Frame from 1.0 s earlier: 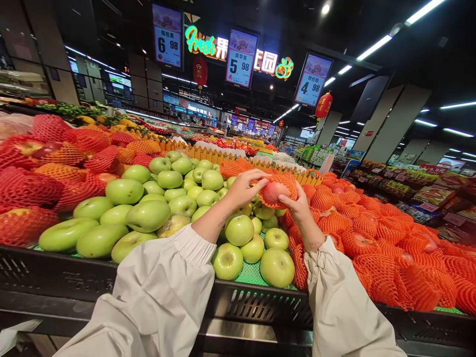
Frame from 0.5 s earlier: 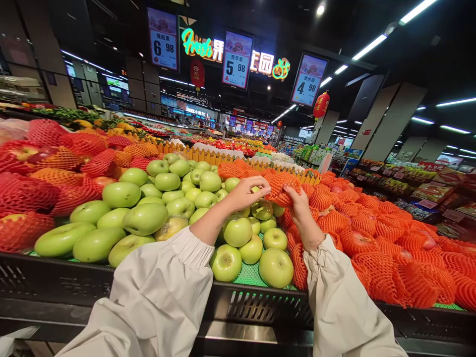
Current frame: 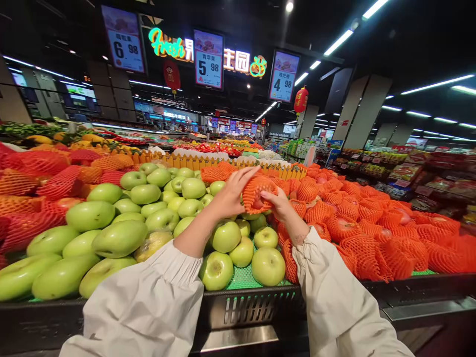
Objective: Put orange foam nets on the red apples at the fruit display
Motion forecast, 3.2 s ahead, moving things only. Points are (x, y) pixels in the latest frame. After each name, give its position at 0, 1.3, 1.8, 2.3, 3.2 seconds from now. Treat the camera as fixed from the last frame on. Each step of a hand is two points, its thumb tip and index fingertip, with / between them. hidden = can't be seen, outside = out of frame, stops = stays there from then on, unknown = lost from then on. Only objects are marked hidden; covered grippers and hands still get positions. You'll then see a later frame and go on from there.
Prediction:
red apple in orange foam net: (258, 194) (248, 188) stops
left hand: (256, 204)/(262, 169) (247, 204)/(250, 170) (248, 205)/(251, 171) (246, 204)/(250, 170) (247, 204)/(246, 166)

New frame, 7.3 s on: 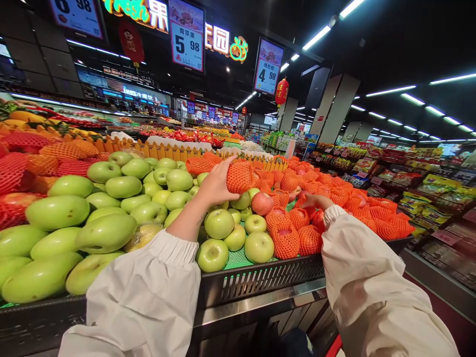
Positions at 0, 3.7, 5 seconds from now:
red apple in orange foam net: (239, 177) (228, 171) (229, 171)
left hand: (238, 194)/(237, 157) (233, 172)/(237, 163) (233, 172)/(238, 168)

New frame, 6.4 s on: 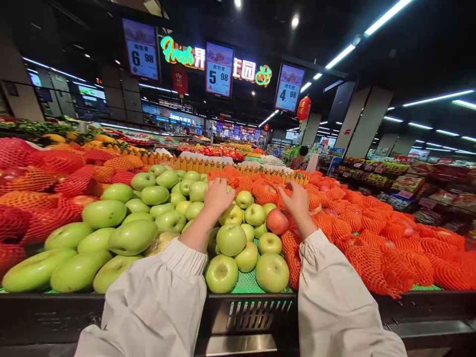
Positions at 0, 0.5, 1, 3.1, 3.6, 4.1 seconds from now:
orange foam net: (266, 193) (266, 190) (267, 192) (281, 218) stops
right hand: (279, 183)/(283, 182) (275, 189)/(277, 191) (275, 188)/(277, 194) (290, 230)/(275, 206) (287, 218)/(282, 213) (281, 216)/(282, 212)

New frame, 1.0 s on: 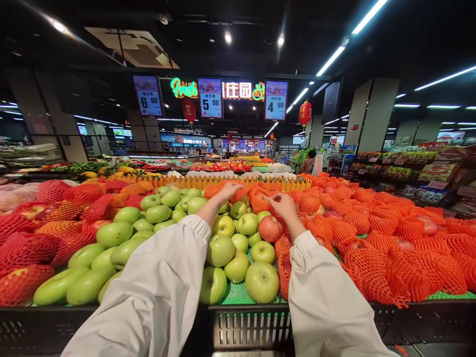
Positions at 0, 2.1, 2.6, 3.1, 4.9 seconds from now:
red apple: (270, 228) (272, 231) (274, 230) (270, 230) (250, 202)
orange foam net: (260, 201) (271, 227) (274, 226) (269, 226) (252, 202)
left hand: (246, 184)/(242, 186) (256, 234)/(265, 226) (258, 236)/(267, 223) (257, 230)/(261, 226) (237, 187)/(245, 196)
right hand: (267, 198)/(271, 202) (281, 239)/(269, 215) (281, 226)/(277, 221) (272, 224)/(276, 221) (260, 196)/(258, 201)

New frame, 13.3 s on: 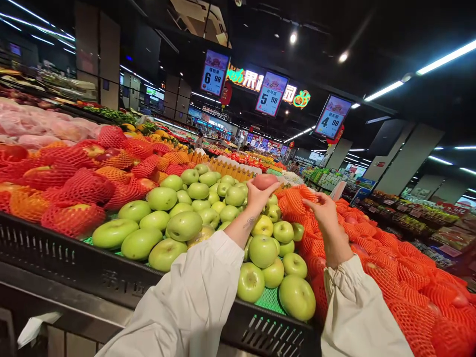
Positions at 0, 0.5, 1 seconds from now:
red apple: (266, 182) (280, 191) (278, 192)
left hand: (277, 183)/(258, 178) (281, 186)/(279, 189) (289, 193)/(273, 185)
right hand: (302, 197)/(309, 194) (297, 204)/(299, 204) (303, 205)/(310, 210)

